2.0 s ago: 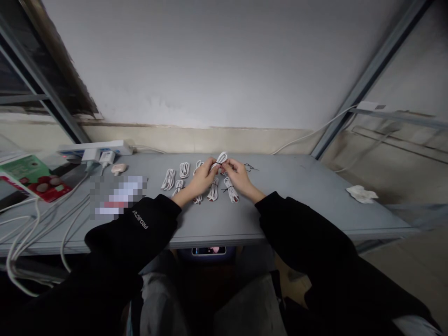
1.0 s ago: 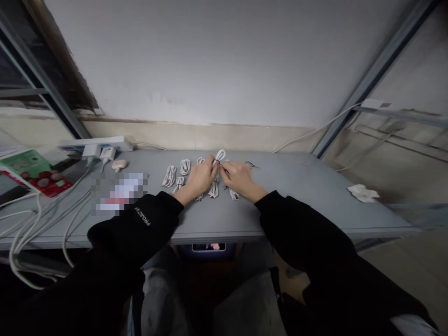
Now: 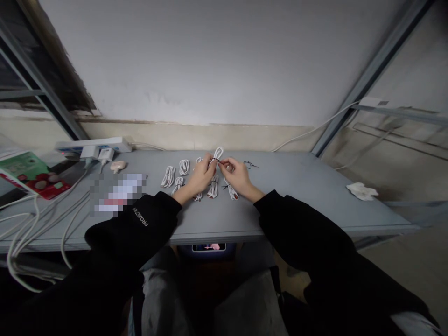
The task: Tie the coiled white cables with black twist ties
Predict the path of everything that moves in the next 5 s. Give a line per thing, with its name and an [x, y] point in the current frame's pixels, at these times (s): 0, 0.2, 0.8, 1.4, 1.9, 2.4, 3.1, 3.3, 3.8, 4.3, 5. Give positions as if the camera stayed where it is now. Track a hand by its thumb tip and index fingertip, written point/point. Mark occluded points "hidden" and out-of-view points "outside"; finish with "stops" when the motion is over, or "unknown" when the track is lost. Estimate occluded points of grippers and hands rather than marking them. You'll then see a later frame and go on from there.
coiled white cable: [217, 157] [217, 156] [217, 161] [206, 157] [205, 159] [205, 160] [213, 161] [213, 160] [213, 159] [218, 162] [213, 165]
black twist tie: [218, 161] [219, 159] [225, 156] [262, 146] [254, 160] [254, 161] [252, 164] [252, 164] [252, 164] hidden hidden
left hand: [216, 160]/[216, 165] [216, 159]/[215, 164] [217, 165]/[215, 168] [207, 157]/[208, 162] [204, 156]/[207, 162] [205, 157]/[208, 162] [215, 151]/[218, 160] [213, 150]/[217, 158] [214, 151]/[218, 158] [206, 162]/[208, 165] [206, 169]/[206, 175]
right hand: [218, 164]/[219, 165] [222, 161]/[219, 161] [226, 157]/[225, 159] [270, 151]/[267, 150] [263, 159]/[261, 161] [250, 155]/[251, 153] [210, 174]/[210, 165] [211, 172]/[210, 165] [214, 168]/[211, 162] [218, 165]/[216, 162] [219, 166]/[224, 163]

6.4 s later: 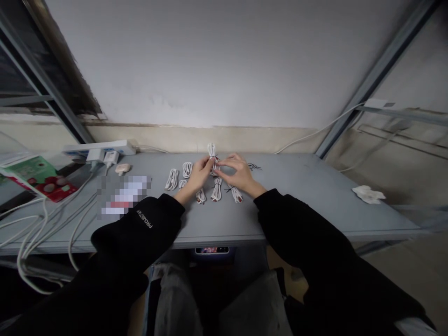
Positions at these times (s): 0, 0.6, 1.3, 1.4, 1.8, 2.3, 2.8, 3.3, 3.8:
coiled white cable: [212, 156] [218, 162] [216, 165] [215, 165] [213, 165] [211, 165] [209, 165] [212, 167] [220, 169]
left hand: [215, 157]/[217, 163] [217, 160]/[219, 165] [219, 163]/[217, 163] [217, 162]/[216, 164] [214, 161]/[216, 169] [214, 160]/[215, 168] [215, 161]/[211, 169] stops

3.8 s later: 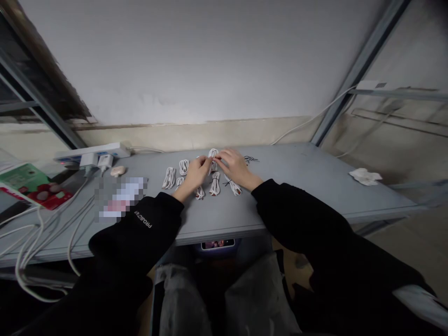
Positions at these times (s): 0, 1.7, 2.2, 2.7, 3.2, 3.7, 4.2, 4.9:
coiled white cable: [213, 158] [199, 155] [199, 156] [203, 155] [212, 157] [214, 155] [216, 153] [229, 155]
black twist tie: [214, 158] [248, 140] [247, 152] hidden hidden hidden hidden hidden
left hand: [211, 157]/[209, 167] [201, 153]/[198, 156] [201, 152]/[199, 155] [204, 154]/[201, 157] [211, 156]/[211, 158] [212, 157]/[215, 153] [214, 159]/[217, 153] [215, 165]/[216, 166]
right hand: [213, 159]/[213, 162] [253, 144]/[250, 146] [252, 152]/[249, 155] [238, 151]/[240, 146] [207, 173]/[204, 156] [210, 166]/[207, 156] [213, 161]/[213, 158] [225, 159]/[225, 158]

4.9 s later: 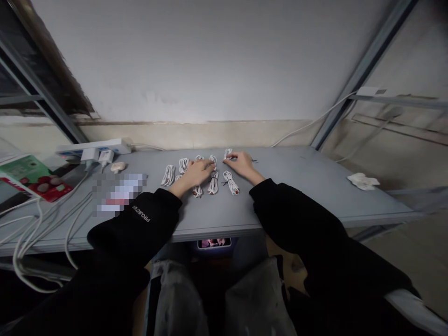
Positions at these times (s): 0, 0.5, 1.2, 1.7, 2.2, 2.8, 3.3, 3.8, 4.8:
coiled white cable: hidden hidden hidden [177, 186] [177, 186] [178, 188] [190, 155] [208, 158] [210, 159]
left hand: [215, 164]/[216, 165] [215, 165]/[217, 169] [216, 166]/[218, 172] [174, 173]/[167, 173] [178, 174]/[170, 173] [181, 187]/[181, 184] [197, 154]/[191, 141] [213, 158]/[210, 158] [214, 160]/[210, 165]
right hand: [224, 159]/[225, 158] [221, 162]/[222, 161] [221, 164]/[222, 165] [222, 157]/[223, 159] [224, 155]/[224, 159] [226, 154]/[224, 161] [219, 154]/[217, 158] [211, 164]/[211, 163] [215, 162]/[213, 164]

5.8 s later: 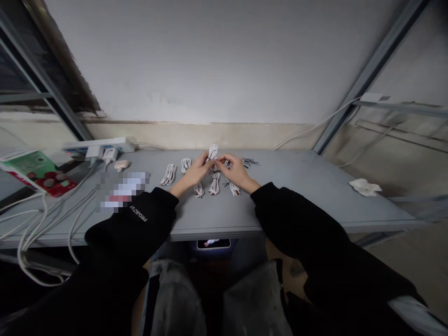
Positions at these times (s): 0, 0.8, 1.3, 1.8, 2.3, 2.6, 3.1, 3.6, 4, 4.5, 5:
coiled white cable: [211, 157] [211, 157] [211, 156] [209, 157] [209, 157] [208, 158] [189, 154] [192, 157] [186, 180] [183, 188] [183, 188]
black twist tie: [214, 160] [213, 159] [214, 159] [212, 160] [213, 161] [213, 162] [215, 160] [229, 146] [245, 144] [245, 158] [244, 160]
right hand: [216, 161]/[217, 164] [217, 161]/[213, 161] [216, 159]/[217, 164] [215, 162]/[217, 166] [216, 163]/[216, 167] [215, 164]/[217, 168] [217, 163]/[218, 168] [236, 151]/[235, 156] [250, 150]/[247, 154] [249, 160]/[248, 164] [245, 160]/[247, 166]

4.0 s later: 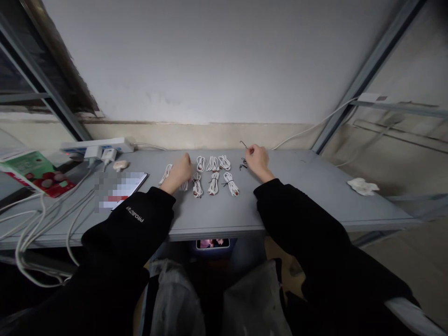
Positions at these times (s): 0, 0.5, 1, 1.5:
black twist tie: [244, 144] [244, 158] stops
left hand: [189, 166]/[192, 163] [190, 173]/[193, 175] stops
right hand: [249, 150]/[246, 154] [248, 160]/[247, 164] stops

